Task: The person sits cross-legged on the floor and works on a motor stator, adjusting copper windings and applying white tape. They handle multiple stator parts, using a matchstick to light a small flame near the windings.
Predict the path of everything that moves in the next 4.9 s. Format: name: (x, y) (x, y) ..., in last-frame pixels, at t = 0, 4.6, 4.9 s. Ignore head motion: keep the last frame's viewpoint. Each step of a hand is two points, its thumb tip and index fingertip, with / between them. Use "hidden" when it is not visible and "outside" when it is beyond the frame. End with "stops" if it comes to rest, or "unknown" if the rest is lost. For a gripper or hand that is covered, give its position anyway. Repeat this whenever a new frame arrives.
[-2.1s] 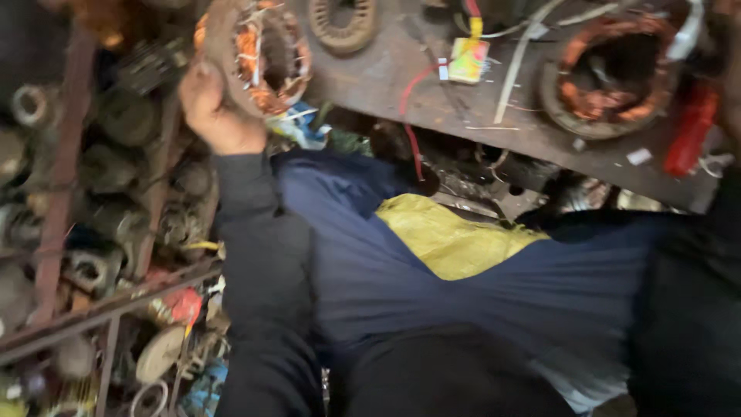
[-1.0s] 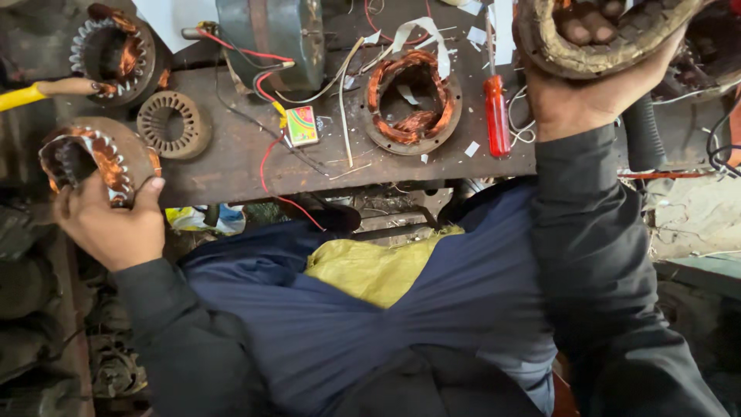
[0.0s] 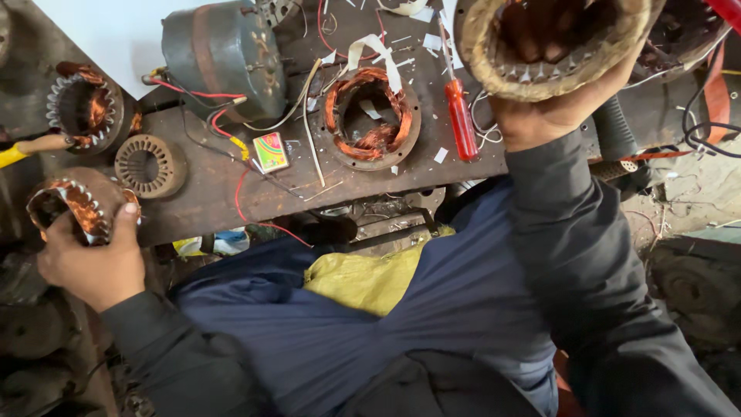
wide flat stator ring with bare copper coils: (370, 117) (380, 111) (342, 135)
left hand: (133, 223)/(78, 218) (406, 162)/(391, 118) (332, 192)/(308, 127)

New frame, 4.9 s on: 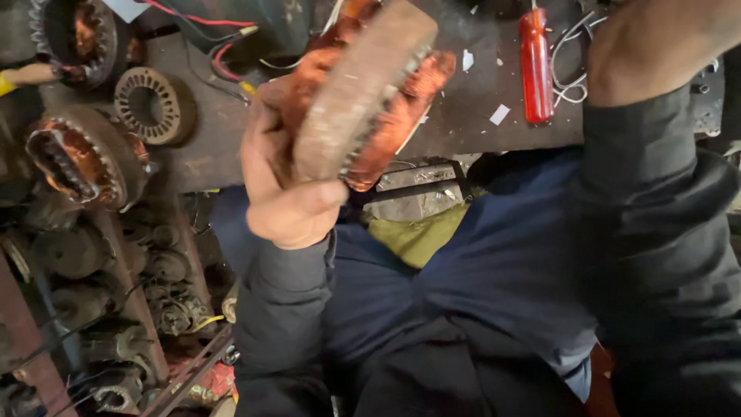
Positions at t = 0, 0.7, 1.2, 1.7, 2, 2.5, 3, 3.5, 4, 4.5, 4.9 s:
wide flat stator ring with bare copper coils: (365, 95) (382, 132) (384, 165) (390, 184) (378, 184) (376, 188) (375, 186) (379, 147) (397, 99) (392, 113) (391, 121)
white tape strip: hidden (550, 22) (499, 32) (490, 77) (485, 102) (477, 140) stops
left hand: (343, 184)/(318, 87) (256, 138)/(327, 121) (254, 157)/(315, 120) (266, 195)/(341, 129) (264, 208)/(300, 99) (251, 207)/(297, 95) (246, 203)/(303, 98) (358, 203)/(336, 126) (374, 147)/(370, 92) (374, 153)/(372, 107) (375, 182)/(365, 163)

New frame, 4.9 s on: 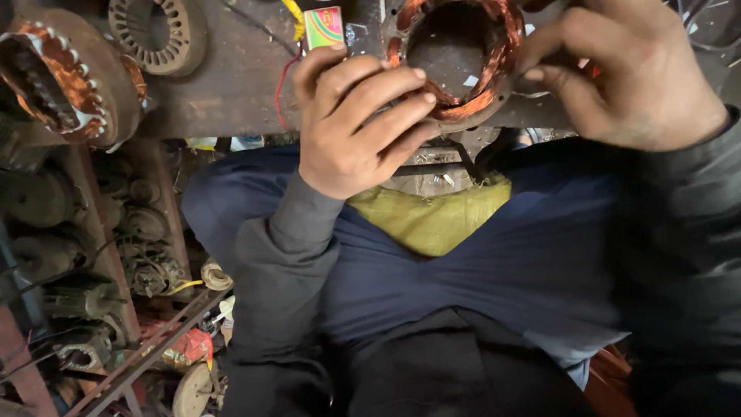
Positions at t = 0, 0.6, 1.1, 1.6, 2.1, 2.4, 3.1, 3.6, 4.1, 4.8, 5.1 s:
wide flat stator ring with bare copper coils: (454, 56) (452, 59) (450, 62) (450, 62) (448, 63) (449, 63) (454, 47) (448, 49) (445, 48) (438, 57) (449, 59)
left hand: (426, 126)/(427, 96) (407, 121)/(393, 113) (346, 92)/(337, 88) (359, 71)/(349, 67) (406, 46)/(379, 28) (418, 31)/outside outside (399, 5)/(386, 5) (409, 16)/(395, 10) (259, 71)/(240, 61) (415, 132)/(404, 109)
right hand: (551, 65)/(544, 60) (525, 70)/(528, 66) (471, 140)/(516, 108) (483, 135)/(494, 122) (500, 17)/(513, 27) outside (490, 26)/outside (503, 30)/(520, 5) (501, 27)/(516, 6) (515, 49)/(526, 11) unknown

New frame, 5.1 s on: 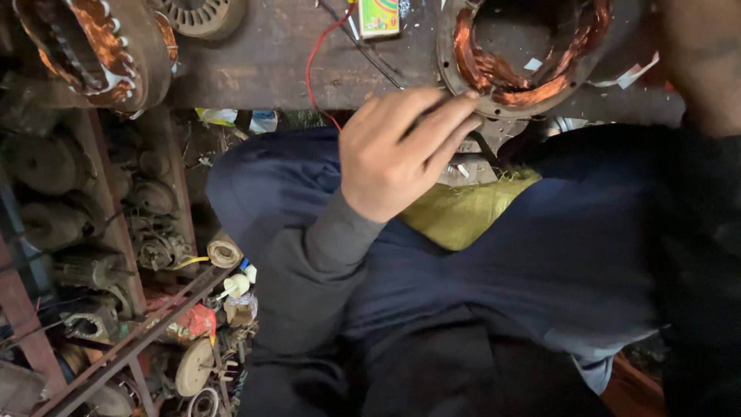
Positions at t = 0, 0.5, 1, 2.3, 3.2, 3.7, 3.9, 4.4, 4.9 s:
left hand: (473, 119)/(470, 93) (478, 123)/(479, 101) (482, 126)/(488, 97) (439, 121)/(465, 96) (421, 94)/(420, 85) (421, 95)/(423, 85) (426, 95)/(425, 87) (431, 91)/(424, 86) (422, 69)/(414, 65)

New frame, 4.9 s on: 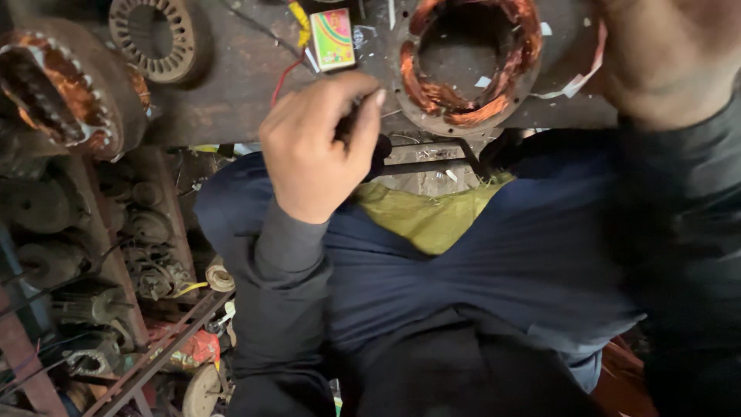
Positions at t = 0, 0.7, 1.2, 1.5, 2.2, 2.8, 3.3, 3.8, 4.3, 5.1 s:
wide flat stator ring with bare copper coils: (467, 60) (467, 60) (467, 60) (458, 66) (459, 66) (471, 89) (497, 81) (494, 75) (478, 75) (488, 75)
left hand: (378, 94)/(369, 92) (332, 73)/(314, 70) (392, 83)/(375, 74) (386, 90)/(375, 72) (229, 82)/(233, 85) (374, 73)/(368, 52) (414, 114)/(418, 88) (412, 96)/(411, 76) (406, 97)/(396, 88) (445, 31)/(410, 3)
right hand: (614, 24)/(615, 18) (607, 37)/(617, 29) (512, 135)/(510, 103) (507, 126)/(500, 112) (500, 54)/(542, 6) (528, 62)/(525, 21) (526, 51)/(540, 29) (519, 30)/(531, 11) unknown

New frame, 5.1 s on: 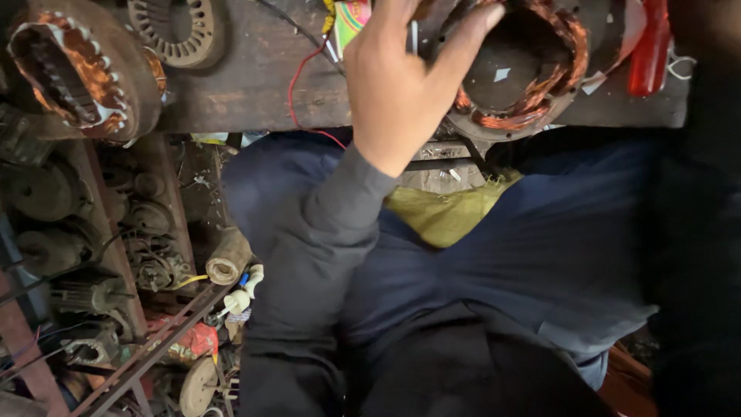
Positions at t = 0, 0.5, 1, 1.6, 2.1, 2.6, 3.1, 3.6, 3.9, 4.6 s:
colorful matchbox: (351, 25) (351, 25) (351, 25) (347, 34) (366, 37) (409, 159) (389, 196) (392, 165) (401, 172) (404, 176)
left hand: (477, 20)/outside outside (370, 71)/(342, 46) (378, 64)/(359, 25) (367, 64)/(343, 23) (408, 185)/(380, 186) (407, 201)/(381, 183) (395, 166)/(376, 157) (405, 168)/(376, 169) (404, 172)/(379, 167)
right hand: (613, 11)/(617, 10) (634, 24)/(628, 28) (627, 47)/(610, 57) (627, 34)/(593, 48) (633, 43)/(603, 49) (476, 203)/(497, 186) (417, 216)/(426, 201) (442, 177)/(453, 151) (433, 191)/(434, 181) (456, 191)/(472, 180)

